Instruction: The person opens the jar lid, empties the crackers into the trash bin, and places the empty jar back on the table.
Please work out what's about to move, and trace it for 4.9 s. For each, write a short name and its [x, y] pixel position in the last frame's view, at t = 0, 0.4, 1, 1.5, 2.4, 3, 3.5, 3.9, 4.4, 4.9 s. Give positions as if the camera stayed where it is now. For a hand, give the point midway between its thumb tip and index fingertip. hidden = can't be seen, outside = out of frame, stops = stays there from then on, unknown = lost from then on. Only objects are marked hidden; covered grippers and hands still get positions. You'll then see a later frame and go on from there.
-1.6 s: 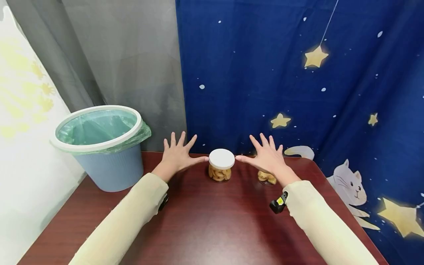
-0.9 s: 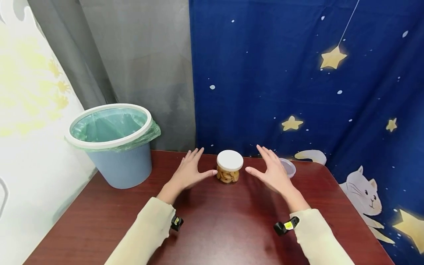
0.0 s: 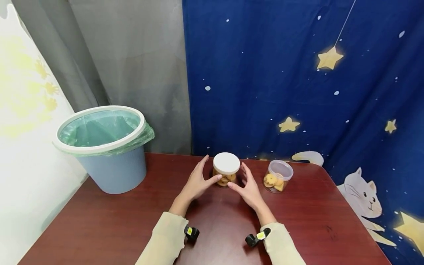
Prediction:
white round jar lid: [226, 163] [226, 163] [226, 163] [224, 167] [221, 170] stops
clear jar of small round crackers: [226, 176] [226, 176] [226, 176] [224, 179] [221, 182] stops
right hand: [232, 172] [229, 174] [224, 171] [222, 174] [219, 177] stops

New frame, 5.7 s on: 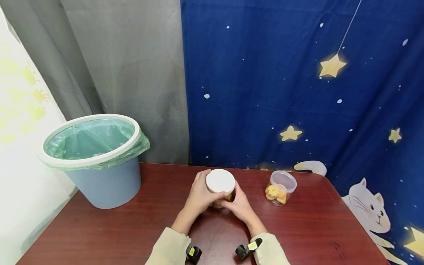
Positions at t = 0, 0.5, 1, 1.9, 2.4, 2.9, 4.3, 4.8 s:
left hand: [215, 181] [216, 180] [213, 181] [207, 184] [205, 180] [213, 181] [207, 185] [206, 182]

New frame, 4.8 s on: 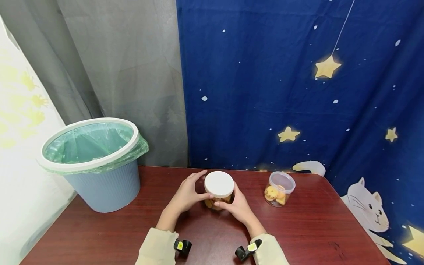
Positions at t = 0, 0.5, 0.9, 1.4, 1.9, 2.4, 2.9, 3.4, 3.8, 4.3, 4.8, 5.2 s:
left hand: [205, 184] [212, 184] [216, 183] [214, 183] [206, 185] [204, 186] [208, 184] [214, 182] [215, 182] [215, 182] [214, 180] [212, 178]

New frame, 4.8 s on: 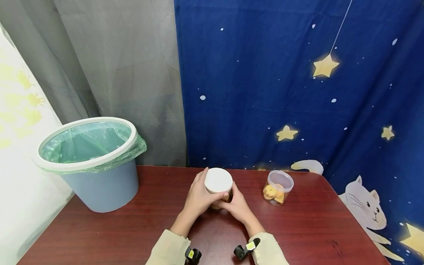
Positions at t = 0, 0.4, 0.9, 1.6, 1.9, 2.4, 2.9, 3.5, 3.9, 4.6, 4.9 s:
white round jar lid: [218, 180] [216, 178] [205, 173] [191, 171] [190, 173] [188, 177] [189, 180] [190, 182] [191, 183] stops
left hand: [213, 179] [211, 178] [198, 173] [185, 171] [183, 172] [182, 177] [183, 180] [184, 181] [185, 183] stops

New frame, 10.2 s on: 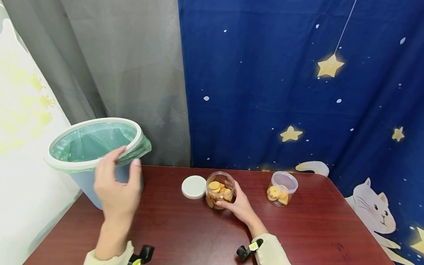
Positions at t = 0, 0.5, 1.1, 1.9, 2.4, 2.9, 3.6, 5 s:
left hand: [125, 153] [54, 155] [48, 159] [54, 159] stops

